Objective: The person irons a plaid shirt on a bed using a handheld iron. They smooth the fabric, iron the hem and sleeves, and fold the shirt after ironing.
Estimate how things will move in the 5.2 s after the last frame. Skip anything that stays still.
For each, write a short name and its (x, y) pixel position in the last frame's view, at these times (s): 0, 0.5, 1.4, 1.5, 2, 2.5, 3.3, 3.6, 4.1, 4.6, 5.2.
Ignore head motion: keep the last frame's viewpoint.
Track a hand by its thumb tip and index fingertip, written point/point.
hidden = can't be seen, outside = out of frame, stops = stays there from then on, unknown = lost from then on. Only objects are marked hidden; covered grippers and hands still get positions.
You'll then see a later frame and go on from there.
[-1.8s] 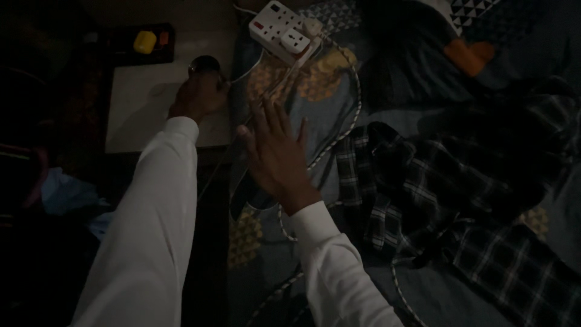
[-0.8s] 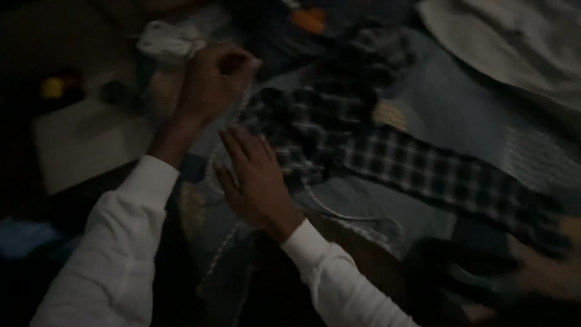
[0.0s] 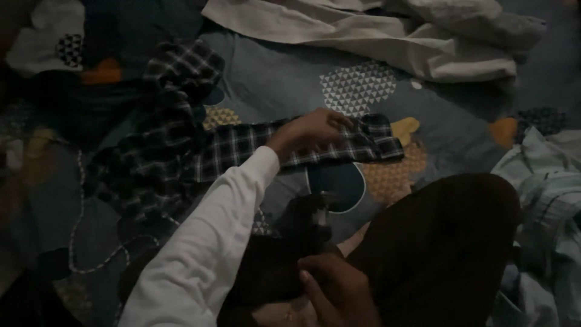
dark handheld iron: (310, 218) (310, 218) (304, 218) (299, 219) (297, 129) (249, 127) (226, 156) (235, 156) (278, 141) (298, 141) (340, 134)
braided iron power cord: (100, 265) (100, 265) (100, 265) (100, 265) (100, 265) (107, 249) stops
left hand: (338, 139)/(344, 130) (298, 127)/(291, 120) (222, 185)/(211, 157) (223, 183)/(215, 156) (222, 174)/(216, 156) (222, 215)/(219, 229) (206, 173)/(202, 154) (208, 172)/(201, 151) (208, 172)/(199, 150) (243, 147)/(231, 128) (243, 150)/(226, 130)
right hand: (306, 273)/(305, 263) (334, 121)/(331, 122) (304, 241)/(305, 226) (303, 241)/(304, 225) (296, 171)/(297, 153) (242, 113)/(249, 125) (221, 137)/(222, 147) (231, 130)/(235, 143) (270, 118)/(274, 133) (293, 120)/(296, 136) (339, 106)/(339, 122)

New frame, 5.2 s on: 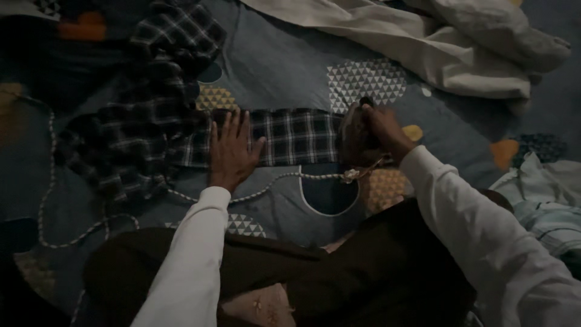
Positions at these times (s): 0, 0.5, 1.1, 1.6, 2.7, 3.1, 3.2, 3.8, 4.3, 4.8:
dark handheld iron: (361, 133) (384, 125) (250, 131) (267, 124) (334, 136) (352, 134) (358, 134) (383, 134) (390, 139) (389, 123)
left hand: (264, 137)/(246, 112) (252, 148)/(243, 123) (225, 140)/(224, 102) (226, 135)/(228, 108) (269, 142)/(247, 108) (267, 141)/(245, 109) (267, 140)/(245, 109) (267, 141)/(252, 115) (267, 144)/(252, 116) (262, 144)/(249, 115)
right hand: (366, 104)/(362, 121) (382, 97)/(372, 117) (244, 103)/(246, 121) (262, 102)/(269, 116) (335, 108)/(336, 124) (357, 107)/(355, 123) (363, 108)/(359, 123) (390, 107)/(385, 120) (398, 109)/(393, 124) (400, 98)/(393, 113)

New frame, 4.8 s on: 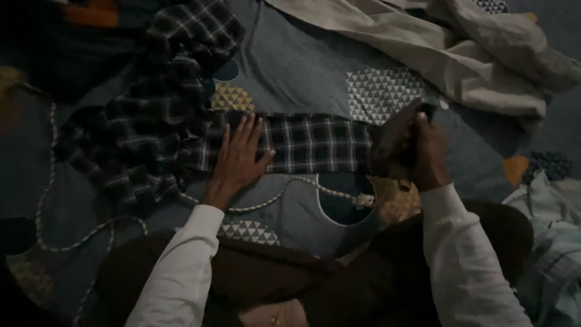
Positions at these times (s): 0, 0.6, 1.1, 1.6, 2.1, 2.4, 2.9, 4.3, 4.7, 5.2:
dark handheld iron: (402, 139) (335, 151) (361, 146) (374, 149) (386, 143) (358, 139) (262, 134) (350, 139) (370, 139) (361, 130)
left hand: (271, 151)/(259, 119) (264, 149)/(260, 122) (264, 147)/(259, 120) (264, 147)/(259, 120) (264, 150)/(258, 122) (254, 151)/(247, 123) (244, 155)/(236, 124) (266, 146)/(251, 119) stops
right hand: (416, 115)/(408, 130) (341, 128)/(336, 142) (368, 122)/(361, 136) (387, 122)/(381, 135) (404, 118)/(394, 131) (369, 117)/(366, 131) (262, 112)/(260, 123) (357, 120)/(353, 126) (377, 120)/(371, 124) (367, 109)/(364, 114)

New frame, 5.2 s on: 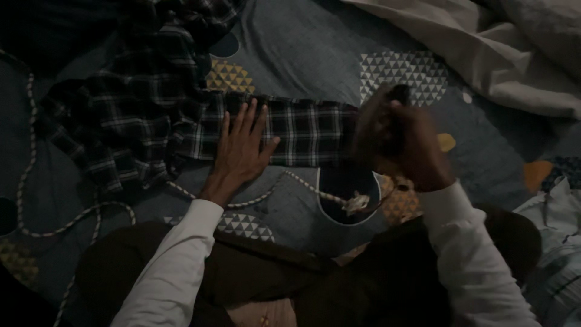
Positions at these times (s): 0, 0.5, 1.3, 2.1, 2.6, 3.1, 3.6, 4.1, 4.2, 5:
dark handheld iron: (382, 127) (355, 131) (408, 131) (392, 135) (401, 134) (402, 135) (398, 130) (488, 96) (484, 97) (388, 112)
left hand: (277, 138)/(263, 106) (275, 138)/(261, 106) (276, 136)/(260, 104) (273, 133)/(259, 100) (284, 125)/(270, 95) (368, 146)/(365, 112) (367, 146)/(364, 110) (347, 149)/(338, 110) (347, 149)/(339, 112) (361, 176)/(360, 167)
right hand: (392, 105)/(388, 111) (362, 110)/(356, 119) (420, 102)/(416, 111) (399, 106)/(394, 122) (409, 106)/(407, 128) (408, 106)/(405, 125) (406, 100)/(404, 115) (525, 68)/(509, 80) (523, 72)/(509, 80) (413, 116)/(403, 109)

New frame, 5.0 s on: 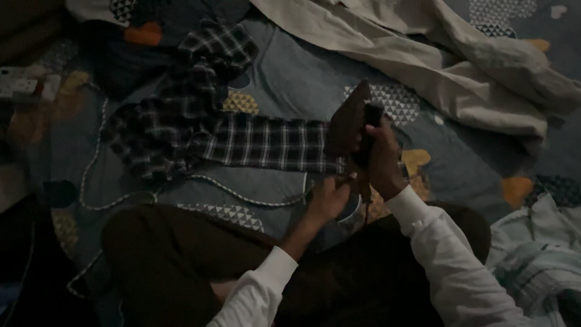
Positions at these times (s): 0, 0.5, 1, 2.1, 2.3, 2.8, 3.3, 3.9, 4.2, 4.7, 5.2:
dark handheld iron: (354, 123) (314, 155) (243, 141) (368, 153) (376, 149) (357, 132) (350, 135) (348, 132) (334, 139) (278, 150) (157, 139)
braided iron power cord: (136, 193) (121, 192) (121, 192) (121, 192) (121, 192) (121, 192) (122, 195) (123, 187) (122, 182) stops
left hand: (349, 185)/(349, 179) (238, 150)/(237, 134) (216, 157)/(214, 133) (214, 148)/(211, 129) (213, 148)/(211, 129) (307, 151)/(305, 147) (298, 158)/(300, 166) (287, 162)/(292, 168) (276, 154)/(271, 145) (218, 154)/(199, 128) (72, 142)/(52, 129)
right hand: (373, 125)/(366, 121) (316, 140)/(314, 143) (237, 120)/(242, 132) (374, 131)/(369, 141) (382, 126)/(378, 138) (368, 119)/(372, 123) (363, 125)/(363, 132) (367, 121)/(364, 132) (343, 129)/(347, 138) (287, 136)/(287, 144) (164, 125)/(168, 137)

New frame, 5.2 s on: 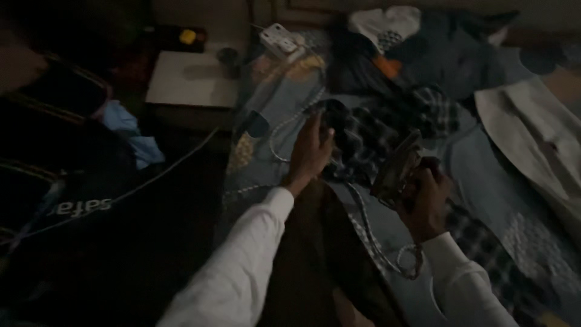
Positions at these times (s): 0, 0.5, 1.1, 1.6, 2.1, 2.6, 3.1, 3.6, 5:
dark handheld iron: (404, 173) (311, 109) (258, 76) (232, 79) (216, 70) (213, 73) (214, 67) (214, 61) (233, 85)
dark plaid shirt: (386, 136) (386, 136) (386, 136) (386, 136) (386, 136) (386, 136) (386, 136) (386, 136) (407, 159)
left hand: (330, 130)/(317, 111) (267, 144)/(250, 129) (260, 131)/(246, 119) (247, 131)/(234, 123) (210, 67)/(205, 74) (219, 71)/(218, 75) (224, 70)/(219, 75) (218, 61)/(212, 68) (336, 156)/(335, 154)
right hand: (418, 167)/(420, 179) (324, 99)/(323, 107) (265, 85)/(269, 83) (241, 85)/(246, 82) (229, 87)/(233, 77) (220, 99)/(225, 102) (217, 89)/(220, 82) (228, 90)/(236, 70) (446, 176)/(447, 178)

